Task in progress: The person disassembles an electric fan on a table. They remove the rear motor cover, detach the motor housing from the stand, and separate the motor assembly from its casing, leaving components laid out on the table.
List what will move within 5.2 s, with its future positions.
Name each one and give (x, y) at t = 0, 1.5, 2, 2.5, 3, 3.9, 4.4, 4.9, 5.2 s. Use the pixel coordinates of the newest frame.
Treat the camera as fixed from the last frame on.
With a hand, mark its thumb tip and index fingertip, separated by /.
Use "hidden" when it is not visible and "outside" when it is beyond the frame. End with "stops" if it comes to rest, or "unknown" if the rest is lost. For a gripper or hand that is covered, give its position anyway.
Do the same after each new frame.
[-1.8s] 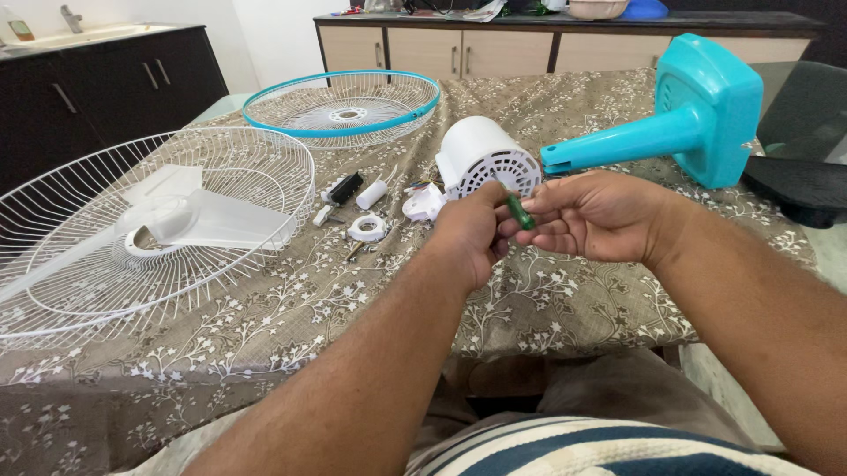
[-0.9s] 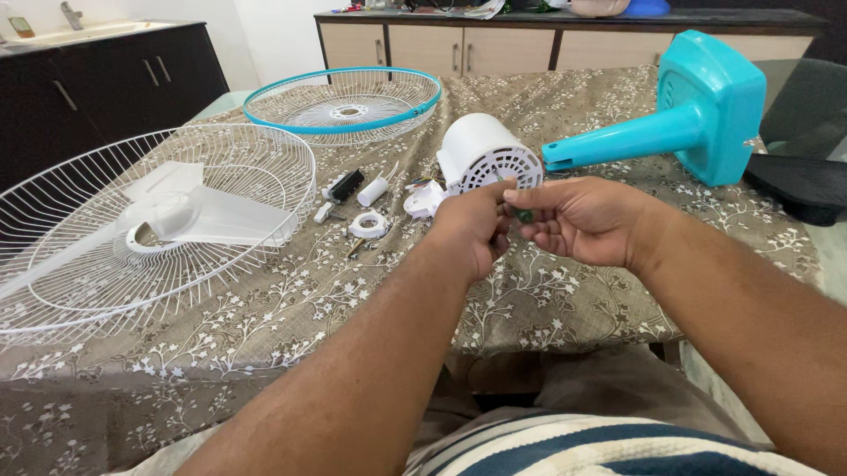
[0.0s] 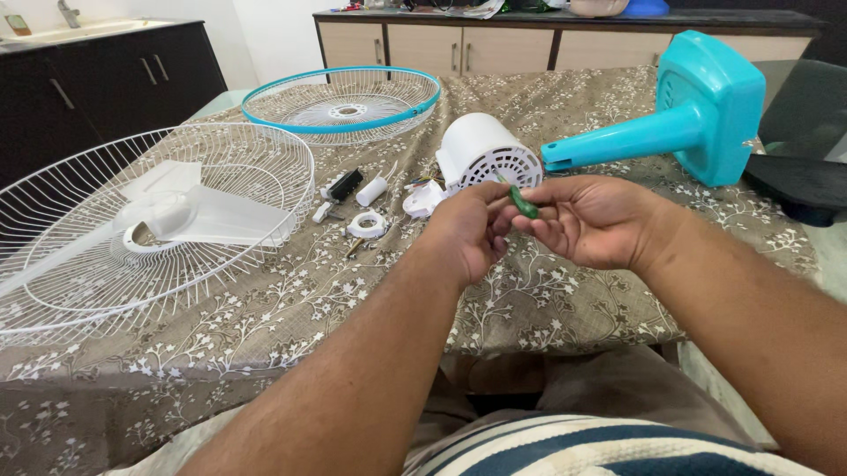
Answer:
green-handled screwdriver: (520, 201) (435, 176) (434, 193) stops
round white vented motor cover: (502, 172) (497, 184) (484, 187) stops
left hand: (500, 185)/(509, 194) (448, 182)/(461, 196) (464, 207)/(441, 199) (467, 212)/(440, 188) stops
right hand: (532, 188)/(517, 200) (509, 193)/(528, 192) (487, 180)/(498, 167) (493, 178)/(501, 171) (487, 180)/(497, 172) (495, 176)/(497, 169) (488, 172)/(498, 161) (494, 174)/(500, 162) (496, 171)/(496, 158)

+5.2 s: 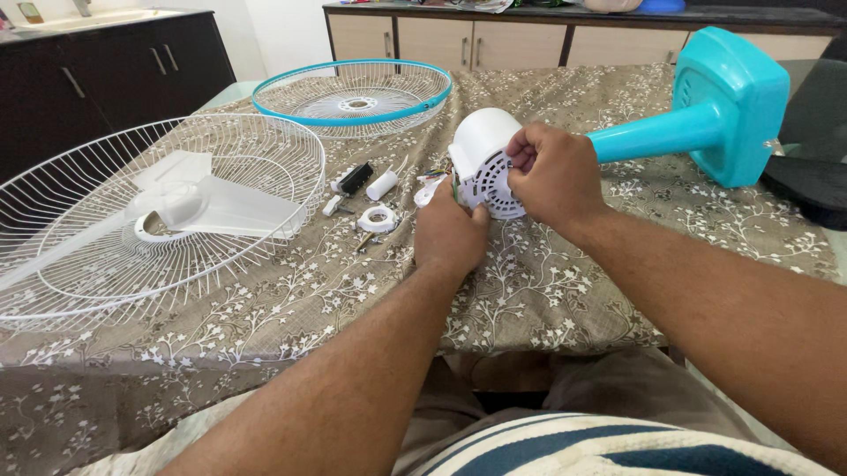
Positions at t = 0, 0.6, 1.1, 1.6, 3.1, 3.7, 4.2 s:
green-handled screwdriver: (454, 186) (449, 190) (479, 208) (356, 189) (342, 258) stops
round white vented motor cover: (500, 184) (515, 176) (515, 176) (515, 176) (521, 171) (515, 175) (516, 178)
white cylindrical motor casing: (483, 136) (491, 139) (491, 139) (491, 139) (495, 133) (501, 138) (501, 138)
left hand: (484, 210)/(457, 185) (462, 180)/(460, 209) (499, 210)/(497, 232) (375, 205)/(361, 212) (517, 182)/(485, 125) (509, 200)/(496, 148) (508, 208)/(505, 161)
right hand: (512, 168)/(511, 155) (489, 229)/(491, 216) (496, 226)/(512, 207) (493, 234)/(509, 219) (524, 183)/(532, 135) (522, 179)/(509, 143) (523, 182)/(517, 158)

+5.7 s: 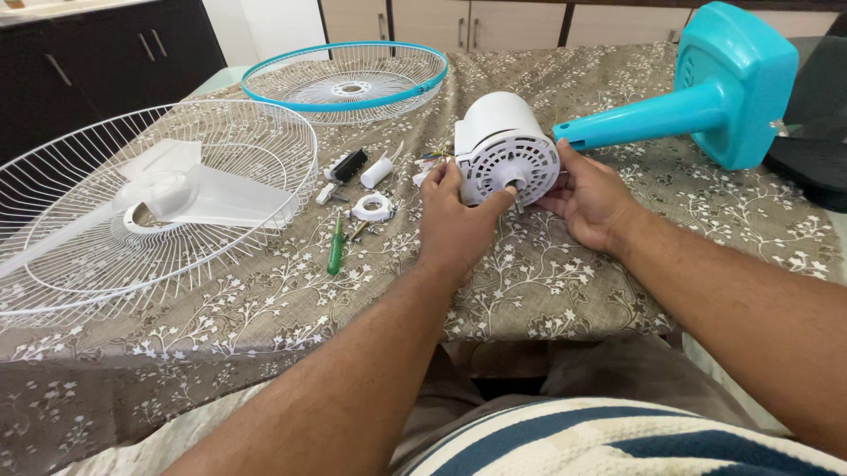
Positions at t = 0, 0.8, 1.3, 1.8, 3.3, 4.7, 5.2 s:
round white vented motor cover: (511, 172) (515, 168) (512, 171) (510, 165) (514, 174) (632, 148) (665, 190)
left hand: (511, 193)/(450, 164) (508, 199)/(448, 156) (538, 212)/(452, 157) (531, 195)/(461, 171) (530, 194)/(448, 163) (526, 201)/(506, 215) (527, 203)/(506, 215)
right hand: (566, 142)/(540, 153) (547, 164)/(549, 162) (555, 161)/(554, 162) (531, 182)/(538, 164) (528, 191)/(526, 169) (670, 138)/(662, 138) (691, 169)/(765, 162)

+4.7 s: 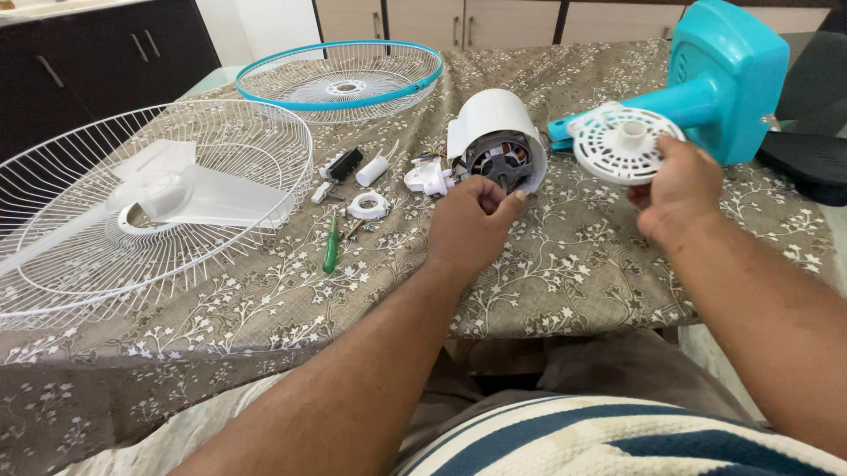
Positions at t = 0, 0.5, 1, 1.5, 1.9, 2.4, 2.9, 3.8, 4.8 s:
round white vented motor cover: (627, 144) (661, 186) (693, 193) stops
white cylindrical motor casing: (494, 123) (494, 123) (490, 126) (491, 128) (508, 127) (525, 125) (523, 125) (500, 128) (492, 128)
metal fan motor with shaft: (500, 161) (502, 162) (497, 165) (508, 164) (526, 159) (528, 160) (524, 164) (521, 174) (517, 171)
left hand: (521, 197)/(501, 212) (522, 200)/(502, 212) (429, 197)/(409, 199) (377, 221)/(352, 210) (458, 163)/(466, 195) (447, 139)/(466, 150) (454, 148)/(471, 157) (483, 177)/(404, 143) (483, 166)/(414, 153)
right hand: (665, 134)/(657, 133) (686, 164)/(759, 156) (495, 190)/(501, 214) (524, 182)/(524, 203) (555, 169)/(539, 188) (545, 176)/(534, 193) (556, 165)/(544, 196) (555, 144)/(553, 156) (535, 115)/(515, 141)

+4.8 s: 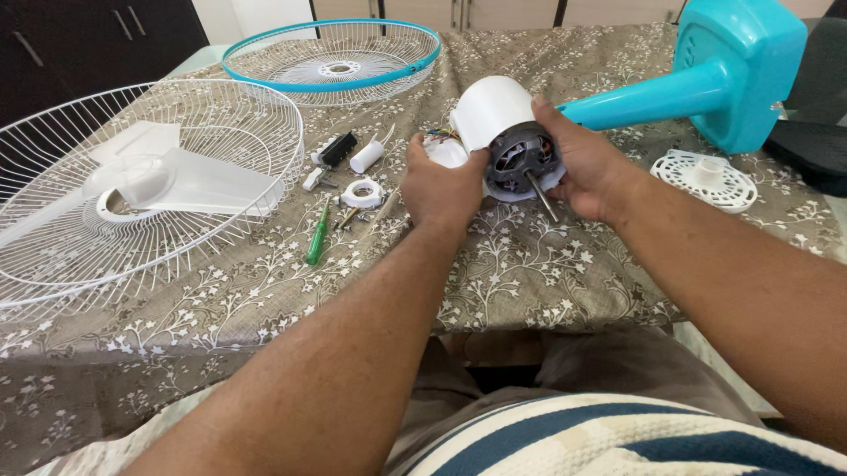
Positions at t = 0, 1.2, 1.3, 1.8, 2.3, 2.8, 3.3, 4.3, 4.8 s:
white cylindrical motor casing: (498, 111) (503, 110) (509, 107) (530, 108) (555, 112) (552, 119) (542, 126) (566, 87) (683, 56)
metal fan motor with shaft: (521, 159) (524, 164) (530, 166) (535, 168) (544, 175) (525, 173) (504, 184) (497, 154) (512, 177)
left hand: (486, 153)/(412, 138) (496, 161)/(413, 121) (498, 163)/(414, 119) (497, 164)/(403, 123) (499, 160)/(421, 125) (483, 167)/(426, 134) (519, 183)/(494, 194) (484, 182)/(455, 167) (485, 204)/(455, 169)
right hand: (543, 97)/(520, 126) (536, 111)/(529, 124) (540, 118)/(541, 121) (606, 93)/(539, 127) (617, 114)/(564, 113) (620, 110)/(582, 111) (609, 102)/(585, 96) (628, 82)/(618, 53) (757, 69)/(706, 61)

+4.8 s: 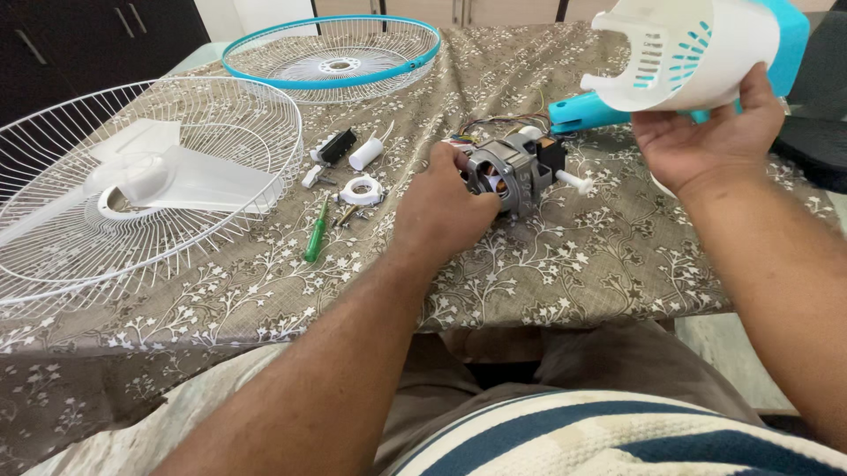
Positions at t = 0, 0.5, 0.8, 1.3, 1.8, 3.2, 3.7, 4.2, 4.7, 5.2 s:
white cylindrical motor casing: (686, 50) (662, 59) (622, 93) (561, 95) (409, 60) (414, 66) (471, 80) stops
metal fan motor with shaft: (510, 173) (516, 175) (506, 186) (506, 186) (505, 178) (479, 194) (521, 179) (529, 184) (519, 187) (507, 167)
left hand: (485, 200)/(455, 166) (468, 178)/(455, 162) (494, 142)/(471, 102) (506, 127)/(471, 45) (371, 87)/(405, 103) (364, 85)/(374, 92) (460, 140)/(448, 160) (506, 196)/(475, 213) (532, 229)/(471, 234) (505, 204)/(438, 207)
right hand: (760, 63)/(708, 55) (736, 71)/(658, 81) (683, 33)/(591, 38) (604, 41)/(534, 56) (565, 146)/(568, 146) (544, 170)/(552, 165) (591, 146)/(591, 161) (580, 188)/(586, 193) (580, 201)/(590, 194) (563, 196)/(576, 187)

